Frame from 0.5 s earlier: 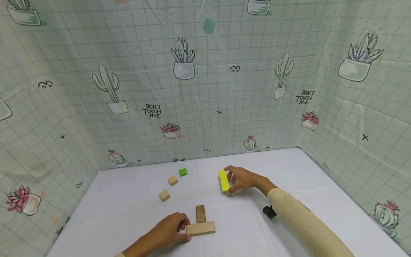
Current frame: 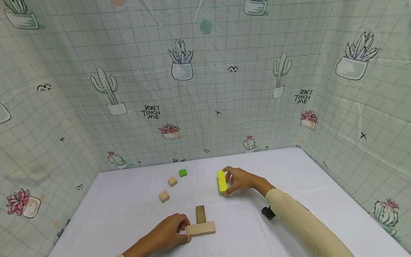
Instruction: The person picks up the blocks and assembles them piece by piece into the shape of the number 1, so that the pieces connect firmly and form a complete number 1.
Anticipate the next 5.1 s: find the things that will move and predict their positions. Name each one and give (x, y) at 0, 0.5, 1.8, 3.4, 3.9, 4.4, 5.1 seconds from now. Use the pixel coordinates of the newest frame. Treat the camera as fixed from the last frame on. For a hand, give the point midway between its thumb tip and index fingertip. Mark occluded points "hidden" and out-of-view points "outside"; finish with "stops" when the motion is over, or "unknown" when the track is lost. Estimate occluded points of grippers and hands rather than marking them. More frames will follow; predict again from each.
long yellow block: (222, 182) (218, 184) (210, 187) (202, 190) (201, 192) (199, 193) (199, 194)
right hand: (224, 181) (221, 183) (213, 187) (206, 189) (204, 191) stops

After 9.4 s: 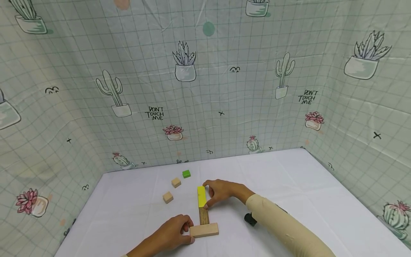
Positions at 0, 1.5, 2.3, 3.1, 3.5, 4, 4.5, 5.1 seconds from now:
right hand: (206, 195) (201, 185) (195, 177) (189, 174) stops

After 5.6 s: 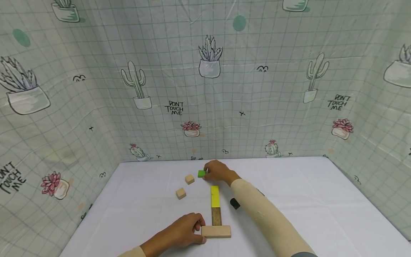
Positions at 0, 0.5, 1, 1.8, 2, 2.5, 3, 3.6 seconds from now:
small green cube: (202, 173) (204, 173) (206, 174) (212, 174) (212, 175) (216, 176) (218, 177) (220, 179)
right hand: (205, 174) (208, 173) (210, 174) (216, 174) (216, 175) (219, 175) (221, 177) (223, 179)

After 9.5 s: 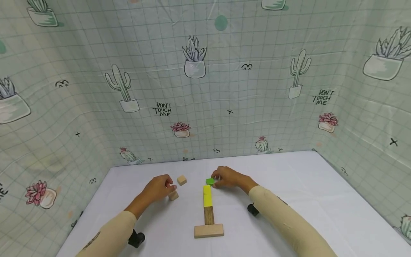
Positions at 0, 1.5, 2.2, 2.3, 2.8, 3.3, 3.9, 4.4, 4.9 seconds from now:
small plain wooden cube: (182, 180) (182, 180) (182, 180) (182, 180) (182, 180) (181, 181) (185, 182) (190, 182) (194, 183)
left hand: (176, 185) (180, 181) (182, 181) (182, 182) (181, 182) (181, 183) (185, 182) (190, 184) (194, 184)

